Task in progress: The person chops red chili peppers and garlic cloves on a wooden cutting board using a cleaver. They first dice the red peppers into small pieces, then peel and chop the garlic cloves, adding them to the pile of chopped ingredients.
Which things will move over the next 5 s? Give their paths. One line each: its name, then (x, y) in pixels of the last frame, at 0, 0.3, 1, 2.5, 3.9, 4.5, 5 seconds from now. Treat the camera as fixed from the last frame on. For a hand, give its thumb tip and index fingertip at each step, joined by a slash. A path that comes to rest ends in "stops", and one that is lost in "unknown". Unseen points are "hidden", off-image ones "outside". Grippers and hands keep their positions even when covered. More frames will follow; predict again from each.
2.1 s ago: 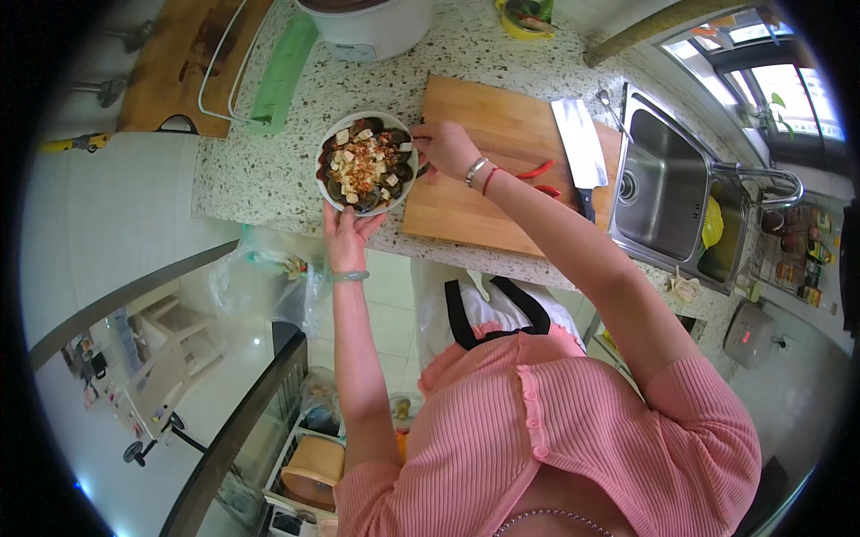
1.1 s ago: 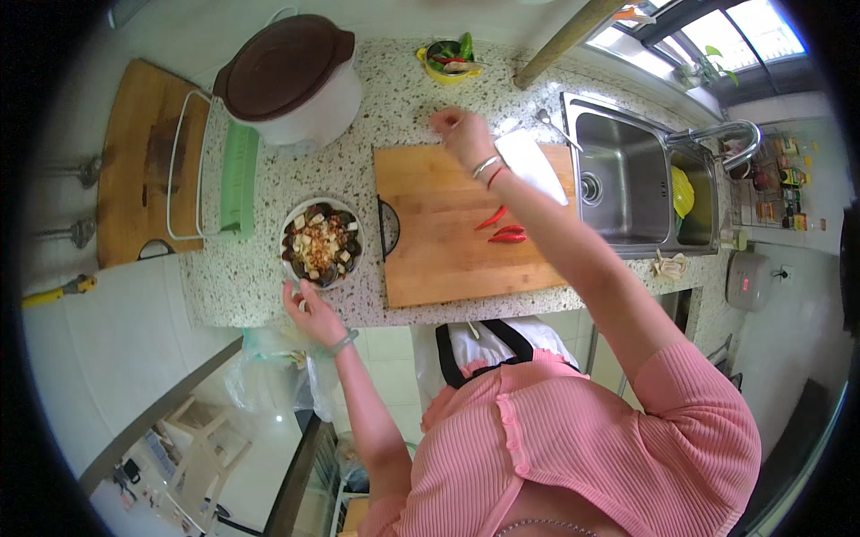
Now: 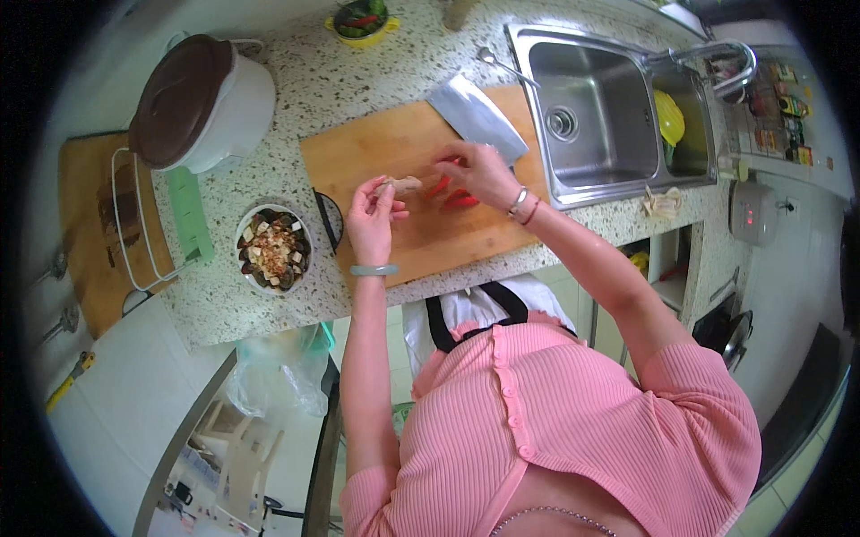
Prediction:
steel cleaver with black handle: (481, 121) (480, 129) (548, 156) (516, 206) stops
bunch of red chili peppers: (451, 195) (451, 195) (485, 207) (491, 212) (494, 208) (497, 201) (496, 201)
left hand: (388, 187)/(386, 176) (385, 197)/(369, 184) (490, 216)/(481, 191) (487, 216)/(483, 204) (492, 212)/(486, 200) stops
right hand: (438, 170)/(438, 161) (514, 201)/(531, 189) (566, 207)/(568, 193) (542, 244)/(543, 245) (545, 242)/(546, 244) (551, 246)/(552, 245) (553, 246)/(553, 244)

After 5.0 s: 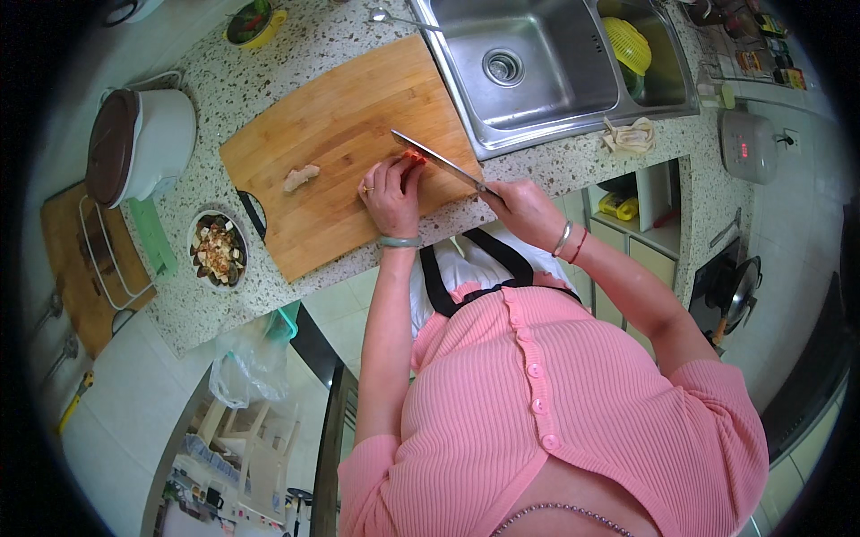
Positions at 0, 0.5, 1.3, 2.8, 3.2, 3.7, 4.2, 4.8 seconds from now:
steel cleaver with black handle: (439, 161) (443, 163) (433, 162) (432, 162) (420, 165) (426, 164) (411, 169) (426, 166)
right hand: (484, 200)/(487, 197) (491, 198)/(495, 198) (478, 193)/(482, 189) (480, 195)/(489, 196) (469, 195)/(476, 194) (474, 194)/(481, 193) (462, 195)/(468, 194) (471, 197)/(485, 200)

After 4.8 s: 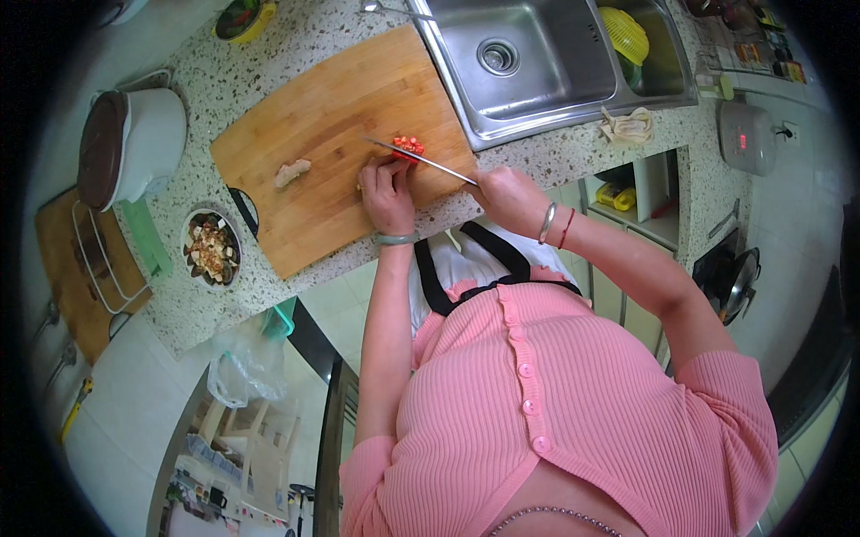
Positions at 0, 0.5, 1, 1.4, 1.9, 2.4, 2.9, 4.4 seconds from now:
right hand: (467, 189)/(480, 192) (454, 185)/(461, 183) (467, 192)/(478, 191) stops

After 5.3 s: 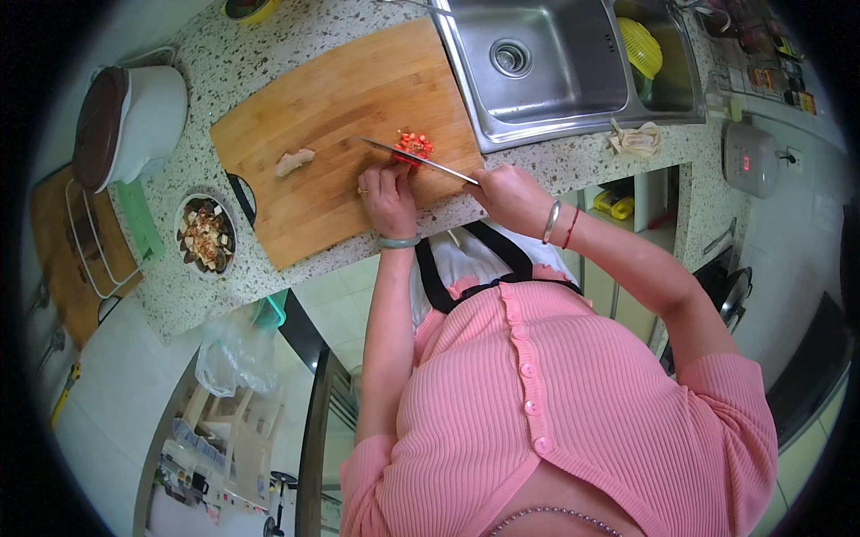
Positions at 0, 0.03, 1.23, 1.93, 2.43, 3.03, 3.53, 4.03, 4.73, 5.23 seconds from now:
steel cleaver with black handle: (419, 160) (420, 160) (401, 154) (396, 154) (407, 157) (402, 145) (417, 159) (417, 163) (399, 169) (417, 171)
right hand: (469, 189)/(482, 192) (469, 189)/(482, 193) (450, 179)/(458, 181) (448, 178)/(458, 180) (461, 185)/(474, 187) (447, 171)/(461, 171) (466, 188)/(477, 190) (469, 191)/(481, 192) (468, 191)/(468, 188) (475, 193)/(477, 191)

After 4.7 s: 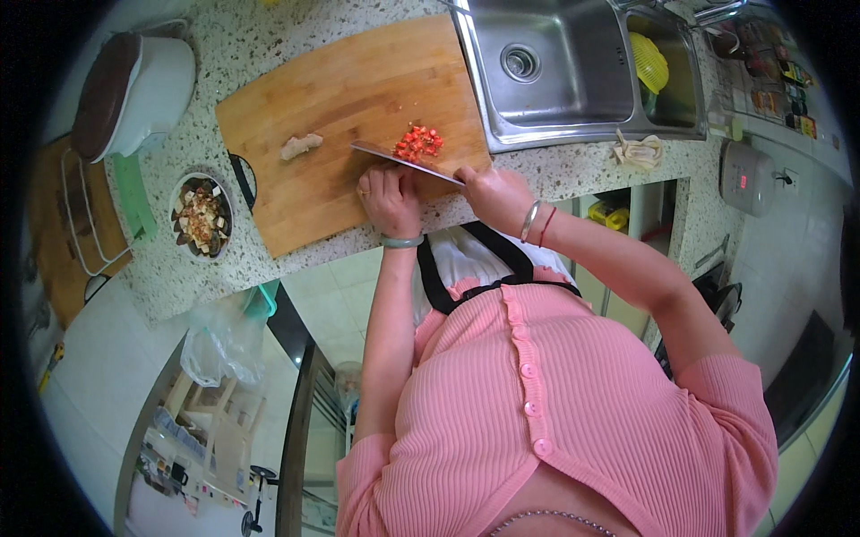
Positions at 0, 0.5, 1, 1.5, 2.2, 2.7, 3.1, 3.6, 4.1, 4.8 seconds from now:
steel cleaver with black handle: (406, 162) (424, 165) (400, 158) (415, 162) (411, 159) (397, 158) (411, 161) (395, 151) (410, 159) (402, 161)
right hand: (474, 189)/(473, 186) (481, 191)/(482, 189) (461, 179)/(462, 178) (471, 190)/(478, 190) (462, 188)/(474, 186) (460, 179)/(459, 177) (463, 189)/(476, 191) (453, 179)/(454, 173) (463, 188)/(475, 189) (451, 184)/(458, 182)

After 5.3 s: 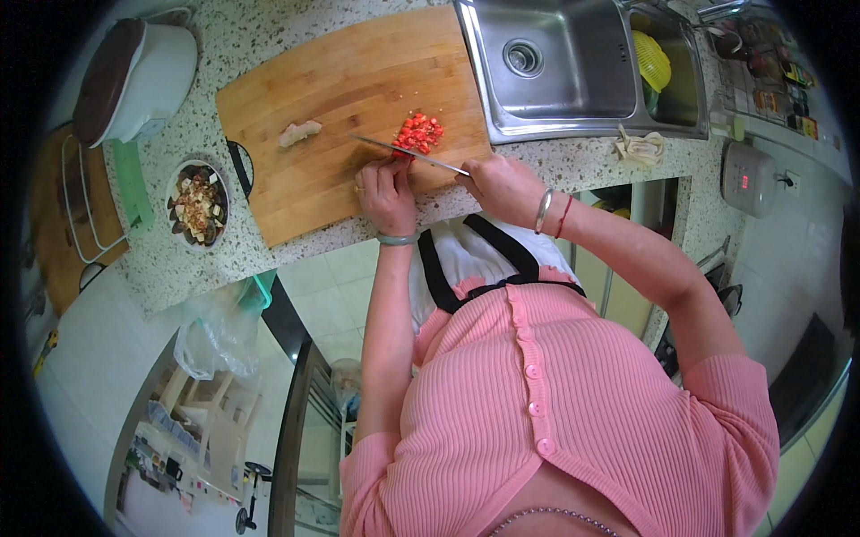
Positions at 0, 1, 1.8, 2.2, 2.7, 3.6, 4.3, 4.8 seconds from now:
steel cleaver with black handle: (411, 154) (394, 157) (411, 159) (407, 166) (401, 148) (403, 153) (387, 148) (391, 157)
right hand: (462, 181)/(475, 183) (452, 177)/(458, 178) (463, 184)/(478, 186) (467, 187)/(474, 182) (453, 173)/(461, 167) (453, 174)/(466, 176) (445, 167)/(451, 165) (446, 175)/(455, 177)

